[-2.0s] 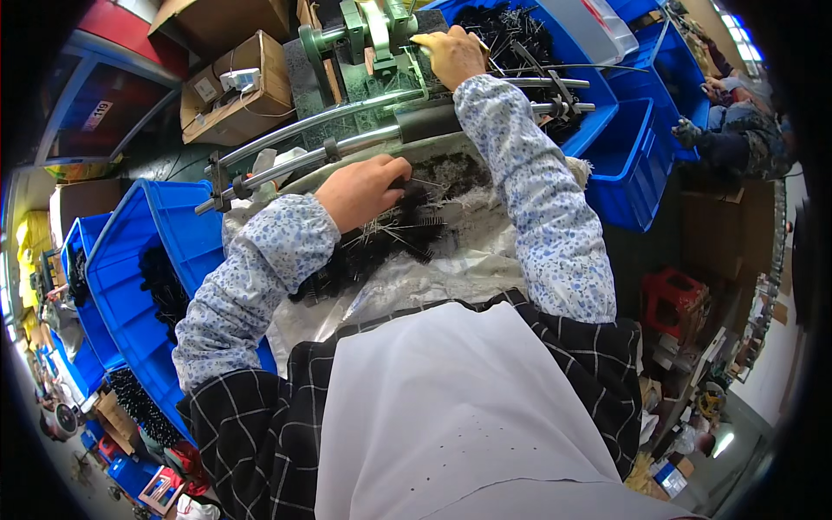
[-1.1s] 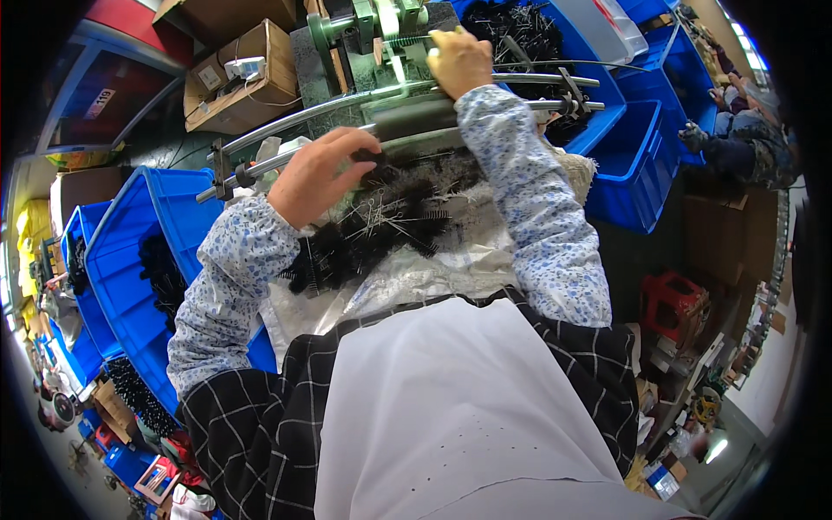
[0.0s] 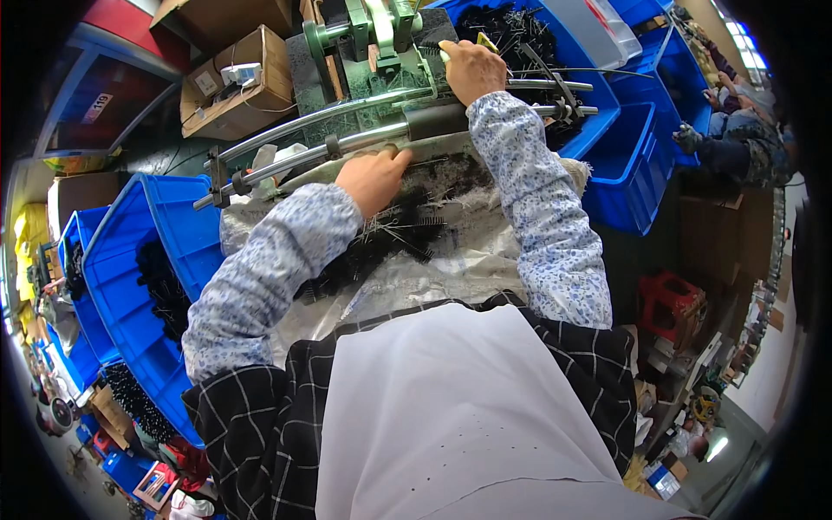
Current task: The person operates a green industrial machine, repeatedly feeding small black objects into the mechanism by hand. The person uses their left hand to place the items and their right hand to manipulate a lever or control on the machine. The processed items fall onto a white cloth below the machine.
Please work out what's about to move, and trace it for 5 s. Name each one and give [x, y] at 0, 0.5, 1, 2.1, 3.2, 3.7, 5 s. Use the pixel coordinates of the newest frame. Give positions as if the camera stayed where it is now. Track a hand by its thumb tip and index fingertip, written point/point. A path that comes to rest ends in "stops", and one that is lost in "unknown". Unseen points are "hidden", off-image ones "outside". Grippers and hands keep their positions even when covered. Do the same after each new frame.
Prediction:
sliding carriage with black grip: [438, 121] [437, 120] [403, 128] hidden [441, 122] [372, 135] [442, 124]
black wire-stem brush: [430, 51] [418, 41] [403, 49] hidden hidden hidden hidden
black wire-stem brush: hidden hidden [397, 187] [420, 109] [443, 45] [383, 55] hidden
left hand: [395, 180]/[403, 155] [398, 182]/[414, 161] [396, 199]/[403, 176] [422, 120]/[421, 93] [387, 229]/[414, 198] [380, 205]/[384, 180] [325, 170]/[321, 137]
right hand: [450, 54]/[445, 47] [442, 45]/[427, 39] [422, 62]/[424, 46] [432, 124]/[428, 106] [457, 57]/[463, 38] [401, 61]/[405, 53] [331, 184]/[309, 182]

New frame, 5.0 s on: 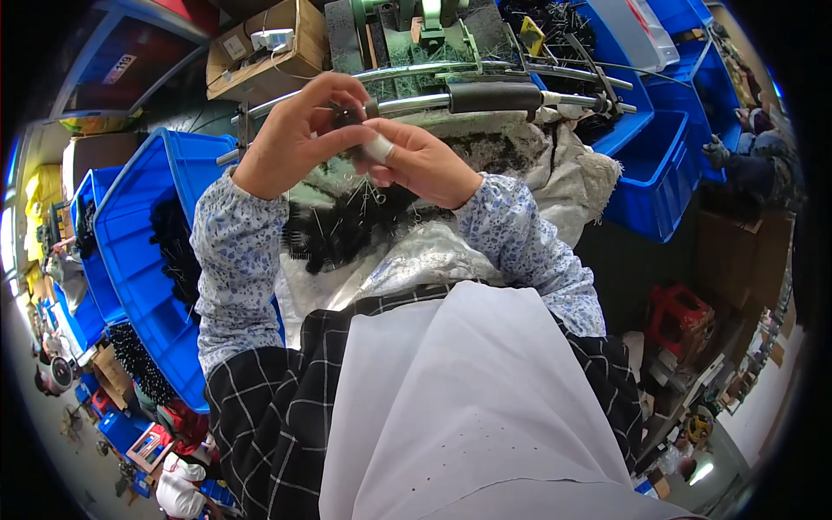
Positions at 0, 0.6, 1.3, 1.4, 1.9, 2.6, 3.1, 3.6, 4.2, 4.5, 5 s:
sliding carriage with black grip: [494, 97] [494, 97] [483, 95] [484, 96] [449, 99] [489, 96] [489, 96] [489, 96] [483, 96] [475, 97] [451, 97]
black wire-stem brush: [351, 127] [473, 27] [465, 19] [466, 19] [448, 23] [497, 19] hidden hidden hidden hidden hidden
black wire-stem brush: hidden hidden hidden hidden hidden [357, 266] [425, 177] [477, 24] [465, 19] [471, 24] [445, 25]
black wire-stem brush: hidden hidden hidden hidden hidden hidden hidden hidden hidden [399, 164] [373, 137]
left hand: [365, 130]/[362, 97] [303, 258]/[254, 237] [381, 158]/[367, 216] [410, 149]/[410, 210] [394, 262]/[363, 256] [361, 228]/[364, 224] [419, 146]/[419, 135] [411, 187]/[412, 166] [396, 181]/[404, 159] [394, 180]/[405, 146] [379, 149]/[379, 121]
right hand: [368, 146]/[344, 142] [491, 37]/[488, 24] [490, 25]/[473, 16] [488, 25]/[476, 13] [465, 35]/[470, 27] [511, 19]/[508, 14] [439, 179]/[434, 151] [497, 30]/[491, 23] [483, 29]/[478, 11] [489, 38]/[492, 23] [469, 36]/[472, 23]

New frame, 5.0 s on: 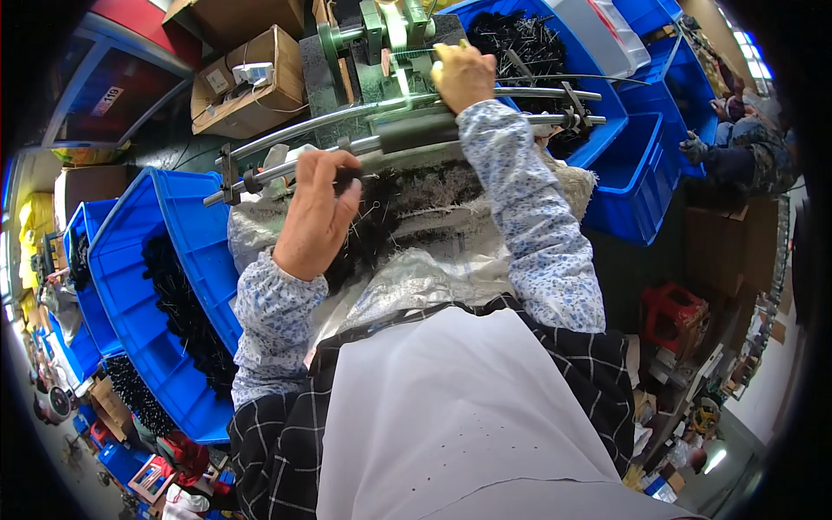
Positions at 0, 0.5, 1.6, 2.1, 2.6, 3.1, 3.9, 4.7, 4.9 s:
sliding carriage with black grip: [419, 131] [450, 128] [450, 128] [446, 128] [407, 135] [455, 129] [455, 129] [444, 128] [405, 134]
black wire-stem brush: [347, 175] [375, 162] [431, 53] [441, 51] [404, 56] hidden hidden hidden hidden
black wire-stem brush: hidden hidden hidden hidden [367, 174] [386, 150] [432, 53] [440, 51] [407, 56]
left hand: [353, 187]/[351, 160] [376, 175]/[375, 153] [381, 201]/[389, 179] [378, 191]/[379, 179] [357, 183]/[365, 153] [366, 158]/[366, 136] [388, 174]/[374, 152] stops
right hand: [437, 64]/[441, 51] [514, 34]/[514, 29] [448, 55]/[440, 43] [458, 62]/[461, 47] [427, 62]/[429, 56] [518, 35]/[512, 27] [454, 52]/[442, 45] [458, 63]/[462, 48] [425, 64]/[430, 58]

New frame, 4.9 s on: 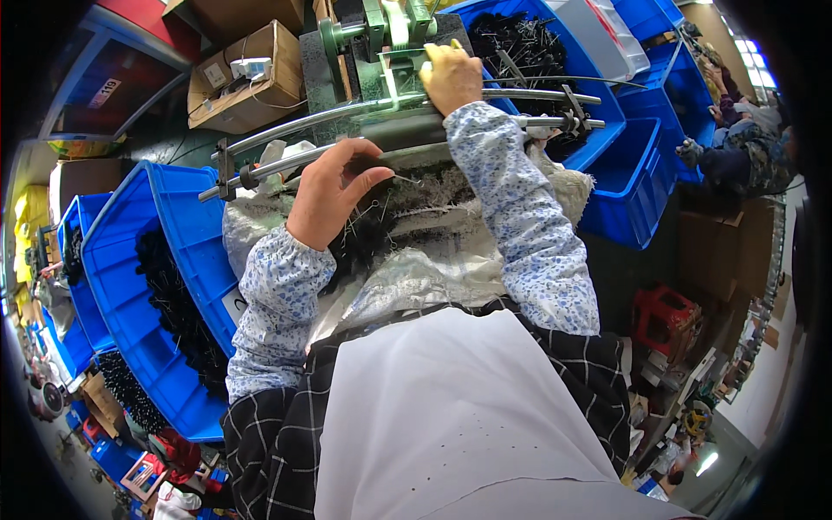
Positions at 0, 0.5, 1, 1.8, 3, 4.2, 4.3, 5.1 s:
sliding carriage with black grip: [404, 133] [448, 127] [448, 127] [448, 127] [393, 135] [446, 126] stops
black wire-stem brush: [407, 55] [442, 47] hidden hidden hidden hidden hidden hidden
black wire-stem brush: [365, 166] [371, 157] [422, 137] [434, 51] [394, 56] hidden hidden hidden
black wire-stem brush: hidden hidden hidden hidden [379, 166] [442, 51] stops
left hand: [387, 173]/[374, 153] [366, 168]/[370, 145] [414, 151]/[415, 127] [388, 190]/[388, 175] [381, 178]/[381, 154] [388, 250]/[398, 220] [378, 256]/[387, 231] [362, 215]/[370, 189]
right hand: [424, 63]/[429, 57] [467, 51]/[469, 45] [451, 110]/[441, 96] [452, 54]/[446, 42] [416, 62]/[421, 57] [462, 59]/[456, 52] [459, 58]/[452, 48] [456, 63]/[459, 44]

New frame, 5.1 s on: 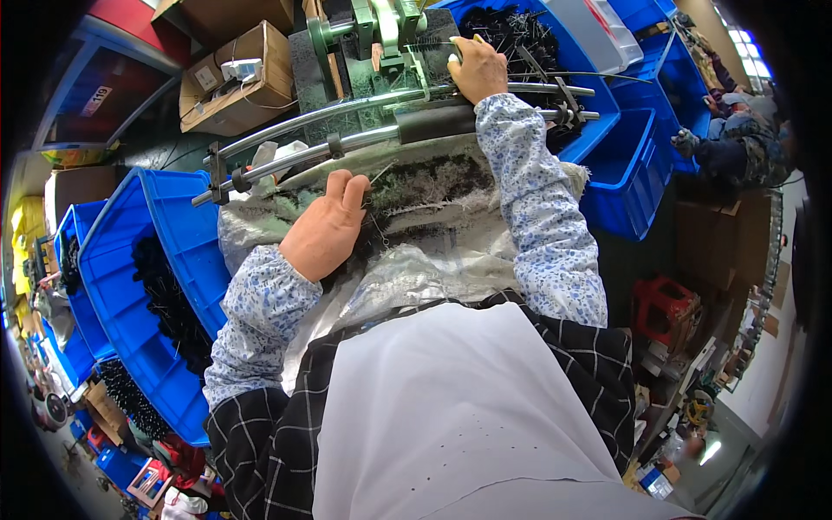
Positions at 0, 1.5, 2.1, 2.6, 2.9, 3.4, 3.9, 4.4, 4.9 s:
sliding carriage with black grip: [435, 123] [444, 121] [443, 122] [413, 126] [390, 131] [439, 124] stops
black wire-stem brush: [361, 196] [438, 59] [425, 43] [410, 46] [391, 52] [451, 43] hidden hidden hidden
black wire-stem brush: hidden hidden [374, 185] [376, 189] [379, 196] [386, 172] [411, 109] [415, 46] [429, 37]
left hand: [356, 214]/[363, 188] [389, 188]/[381, 155] [376, 199]/[375, 179] [379, 202]/[381, 179] [379, 207]/[384, 185] [377, 180]/[382, 158] [388, 181]/[391, 151] [359, 236]/[374, 218] [349, 206]/[353, 183]
right hand: [447, 59]/[450, 39] [451, 71]/[442, 60] [443, 46]/[434, 37] [429, 58]/[433, 47] [412, 60]/[415, 47] [488, 38]/[475, 33] [427, 111]/[419, 95] [432, 47]/[424, 42] [444, 53]/[448, 30]

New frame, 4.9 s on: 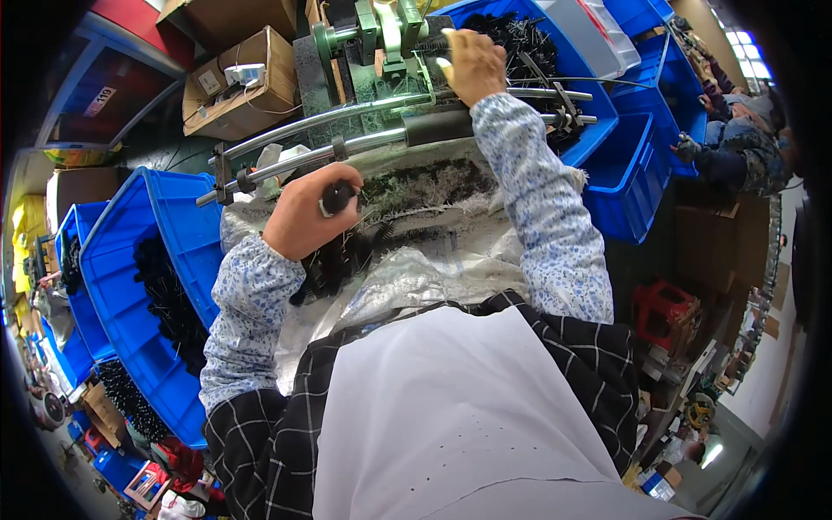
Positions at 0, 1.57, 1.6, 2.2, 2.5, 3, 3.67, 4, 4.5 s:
black wire-stem brush: [337, 198] [376, 145] [389, 123] [428, 54] [424, 53] [424, 53] [456, 53] hidden hidden
black wire-stem brush: hidden hidden hidden [349, 197] [352, 194] [351, 200] [337, 188] [328, 184] [439, 61]
left hand: [352, 208]/[357, 185] [381, 163]/[375, 133] [374, 164]/[365, 134] [369, 192]/[358, 187] [372, 190]/[362, 185] [361, 200]/[357, 190] [329, 204]/[319, 184] [324, 201]/[312, 182] [343, 267]/[327, 228]
right hand: [445, 59]/[449, 36] [403, 135]/[391, 122] [407, 122]/[396, 110] [446, 59]/[439, 47] [444, 56]/[435, 43] [443, 64]/[447, 47] [474, 50]/[474, 41] [533, 40]/[534, 28] [448, 75]/[442, 63]

